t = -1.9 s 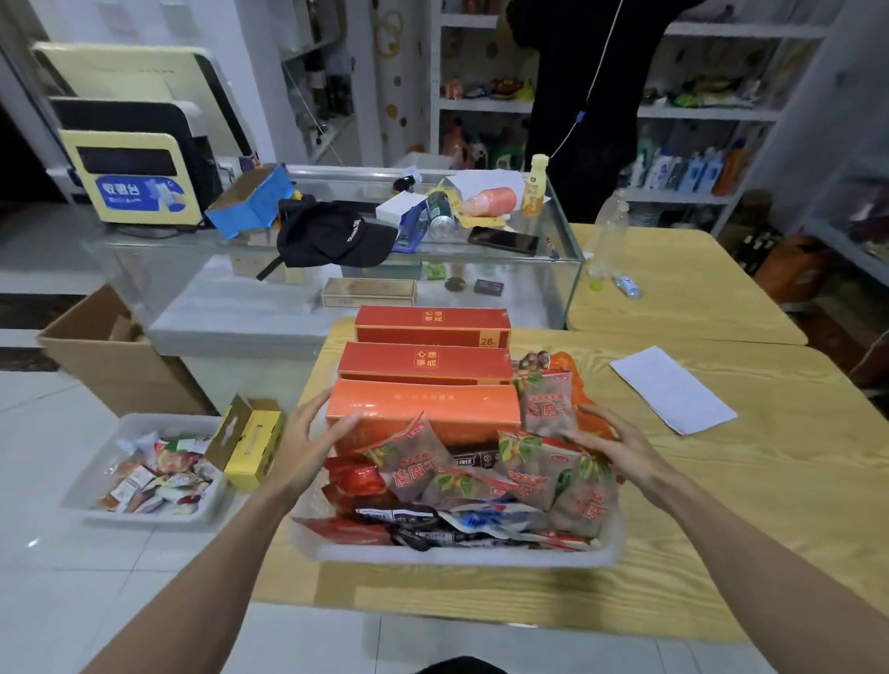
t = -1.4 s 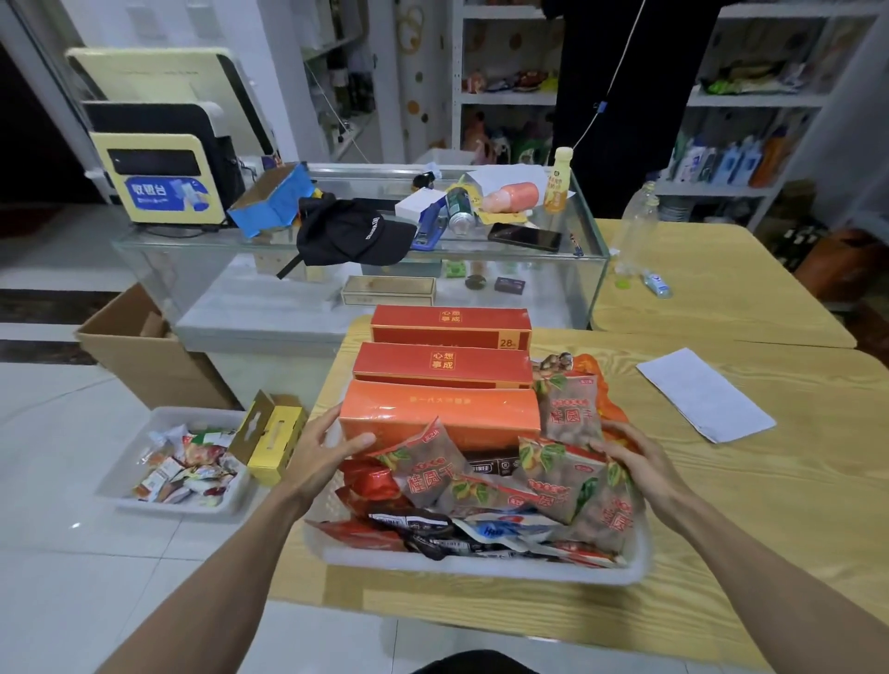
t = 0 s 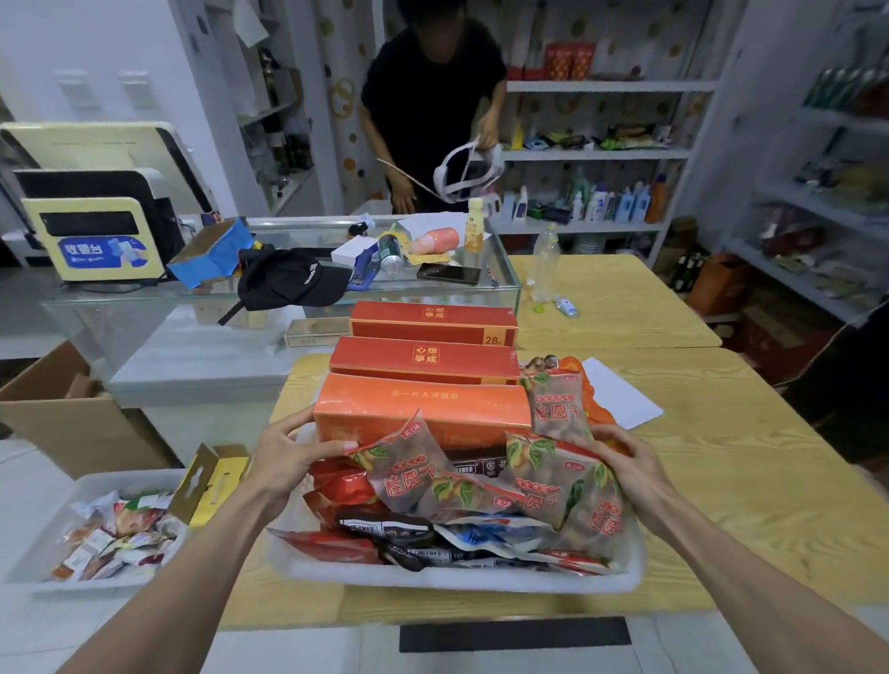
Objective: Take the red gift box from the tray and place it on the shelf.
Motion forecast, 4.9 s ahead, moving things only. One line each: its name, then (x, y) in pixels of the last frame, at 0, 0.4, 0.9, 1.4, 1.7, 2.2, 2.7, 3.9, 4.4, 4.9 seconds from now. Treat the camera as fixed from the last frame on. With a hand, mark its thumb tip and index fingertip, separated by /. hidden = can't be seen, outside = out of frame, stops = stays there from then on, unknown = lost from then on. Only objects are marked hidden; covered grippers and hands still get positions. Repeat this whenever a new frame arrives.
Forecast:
white plastic tray of snacks: (458, 492) (520, 602) outside hidden hidden hidden hidden hidden hidden hidden
red gift box: (433, 327) (541, 388) outside hidden hidden hidden hidden hidden hidden hidden
red gift box: (424, 361) (518, 427) outside hidden hidden hidden hidden hidden hidden hidden
orange cashew gift box: (422, 411) (499, 488) outside hidden hidden hidden hidden hidden hidden hidden
left hand: (359, 447)/(343, 406) (416, 513)/(408, 462) outside unknown
right hand: (576, 440)/(577, 434) (729, 597)/(734, 572) unknown

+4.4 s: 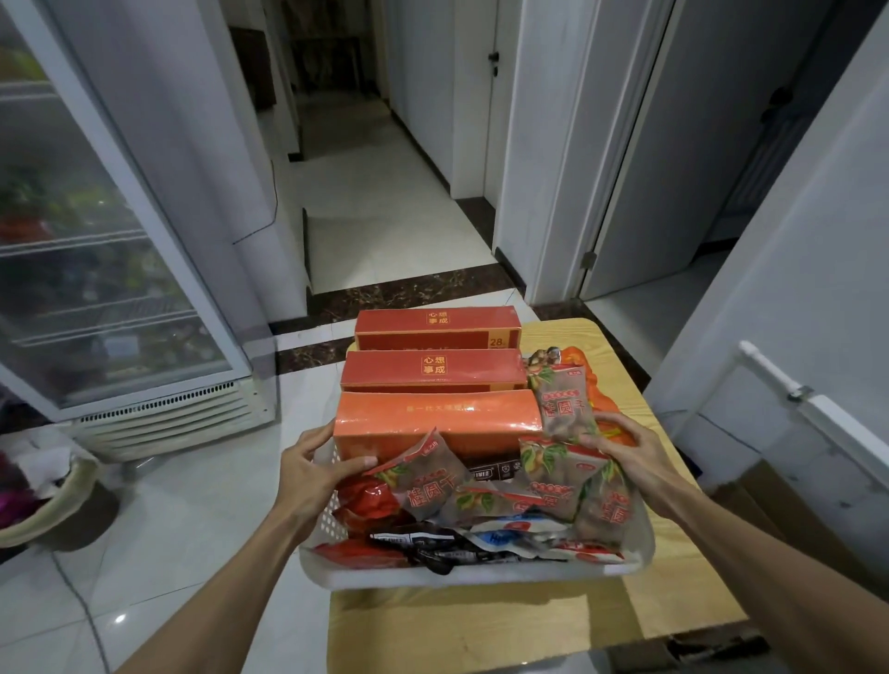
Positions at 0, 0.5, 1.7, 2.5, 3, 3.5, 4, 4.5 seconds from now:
red gift box: (438, 332) (438, 326) (434, 328) (456, 230) (593, 393) outside hidden hidden
red gift box: (433, 371) (436, 365) (411, 371) stops
orange cashew gift box: (438, 422) (442, 415) (417, 437) stops
left hand: (378, 462)/(353, 420) (384, 453)/(357, 416) (378, 329)/(382, 302) (350, 131)/(357, 99) (337, 105)/(343, 64) (602, 517)/(534, 122) unknown
right hand: (581, 440)/(584, 419) (581, 426)/(581, 406) (489, 324)/(486, 297) (574, 179)/(563, 140) (753, 424)/outside outside unknown

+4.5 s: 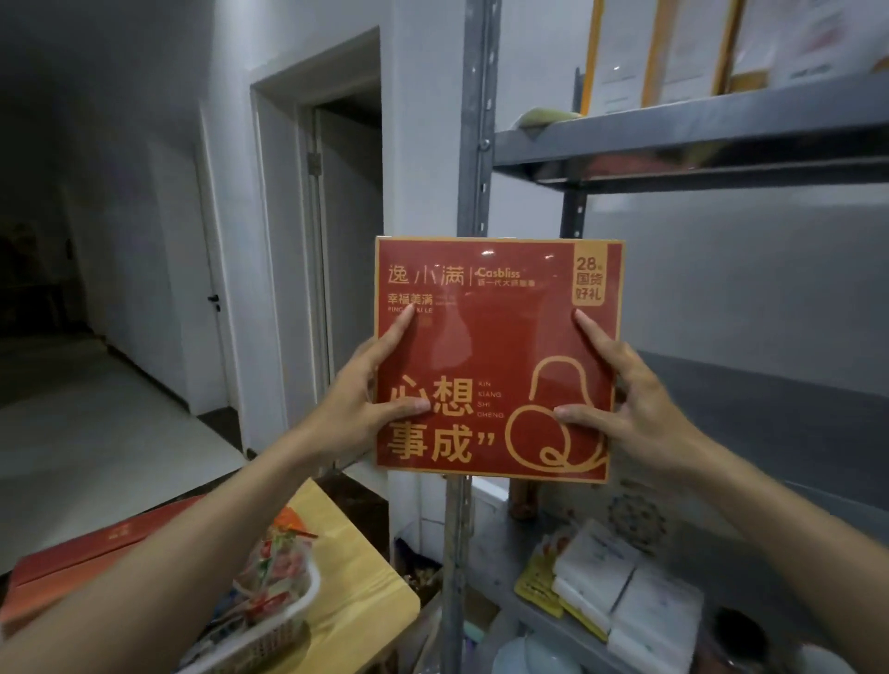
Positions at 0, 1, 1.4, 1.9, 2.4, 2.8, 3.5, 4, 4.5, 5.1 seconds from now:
red gift box: (497, 359) (659, 330) (670, 325) (672, 324) (671, 321) (664, 320) (656, 314) (629, 313) stops
left hand: (429, 397)/(406, 302) (600, 328)/(597, 263) (598, 322)/(598, 262) (598, 323)/(599, 268) (600, 320)/(605, 266) (600, 318)/(608, 269) (597, 338)/(598, 298) (531, 349)/(530, 315) (250, 413)/(253, 380) (69, 529)/(76, 498)
right hand: (558, 408)/(579, 307) (680, 335)/(712, 271) (679, 334)/(712, 272) (678, 336)/(710, 274) (682, 333)/(710, 273) (680, 333)/(710, 271) (676, 330)/(701, 285) (564, 348)/(577, 302) (287, 427)/(291, 383) (189, 495)/(186, 475)

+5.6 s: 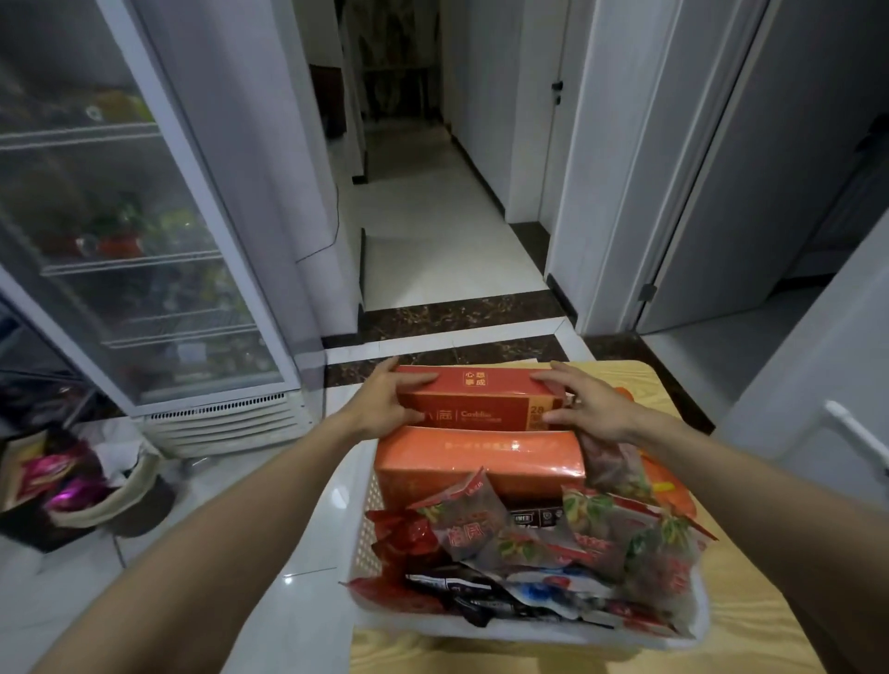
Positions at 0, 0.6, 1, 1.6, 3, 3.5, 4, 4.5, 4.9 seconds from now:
red gift box: (475, 399) (467, 340) (447, 314) hidden hidden hidden hidden hidden hidden
left hand: (420, 413)/(435, 370) (386, 263)/(385, 247) (336, 162)/(312, 108) (721, 576)/(656, 228) unknown
right hand: (541, 414)/(528, 375) (559, 272)/(588, 214) (562, 322)/(667, 204) unknown

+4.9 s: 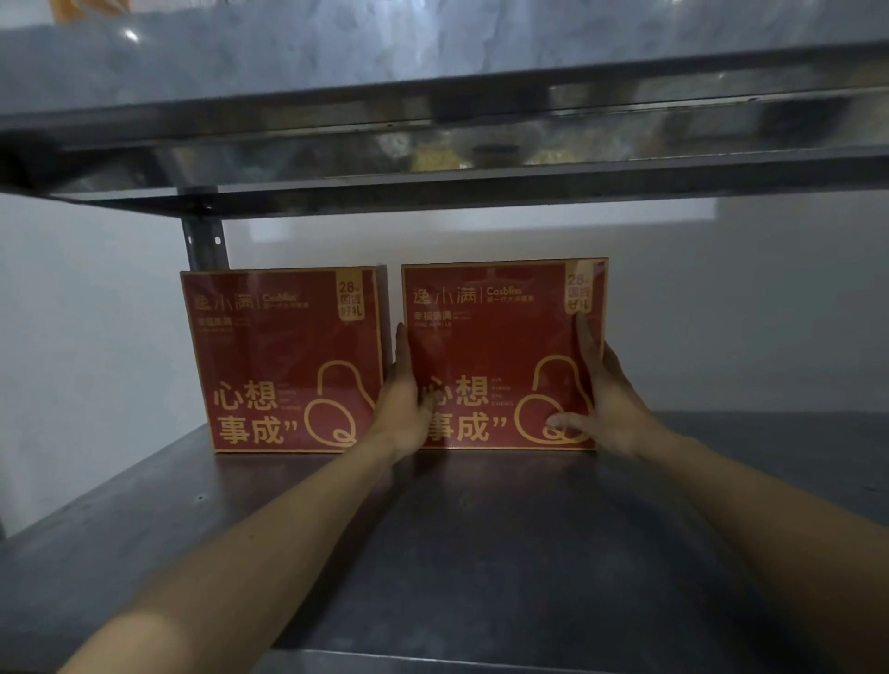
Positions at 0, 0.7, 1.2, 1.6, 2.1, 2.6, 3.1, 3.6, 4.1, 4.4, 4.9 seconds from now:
left hand: (438, 390)/(400, 316) (444, 445)/(442, 392) (332, 559)/(316, 465) outside unknown
right hand: (544, 416)/(584, 309) (513, 453)/(526, 396) (363, 600)/(391, 467) outside unknown

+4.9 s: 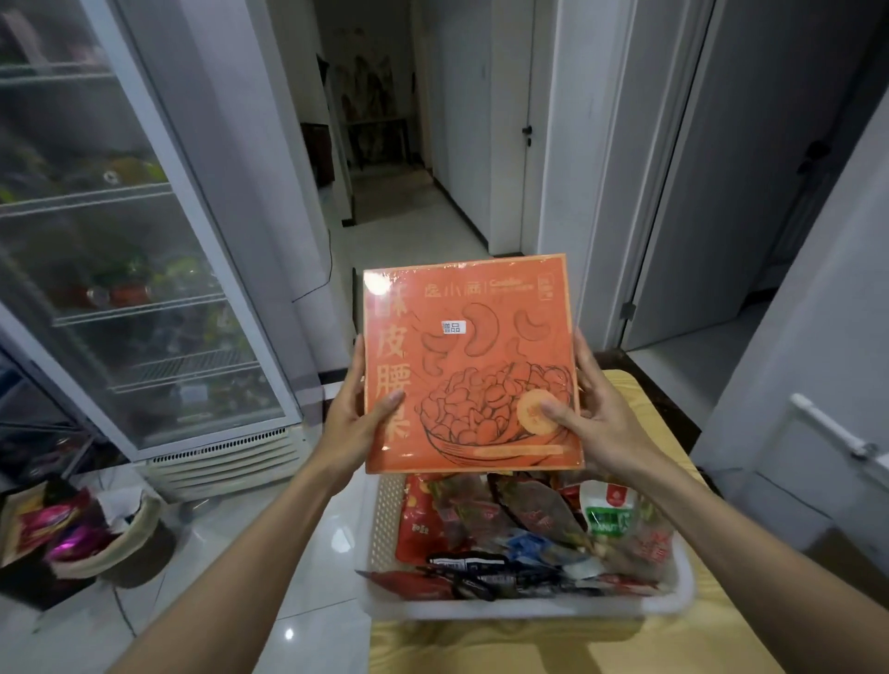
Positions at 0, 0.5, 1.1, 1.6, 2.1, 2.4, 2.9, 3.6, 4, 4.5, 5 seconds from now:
orange cashew gift box: (472, 366) (450, 460) hidden hidden hidden hidden hidden hidden hidden hidden hidden
left hand: (404, 390)/(358, 330) (365, 463)/(311, 379) outside unknown
right hand: (536, 397)/(574, 321) (535, 548)/(578, 412) unknown

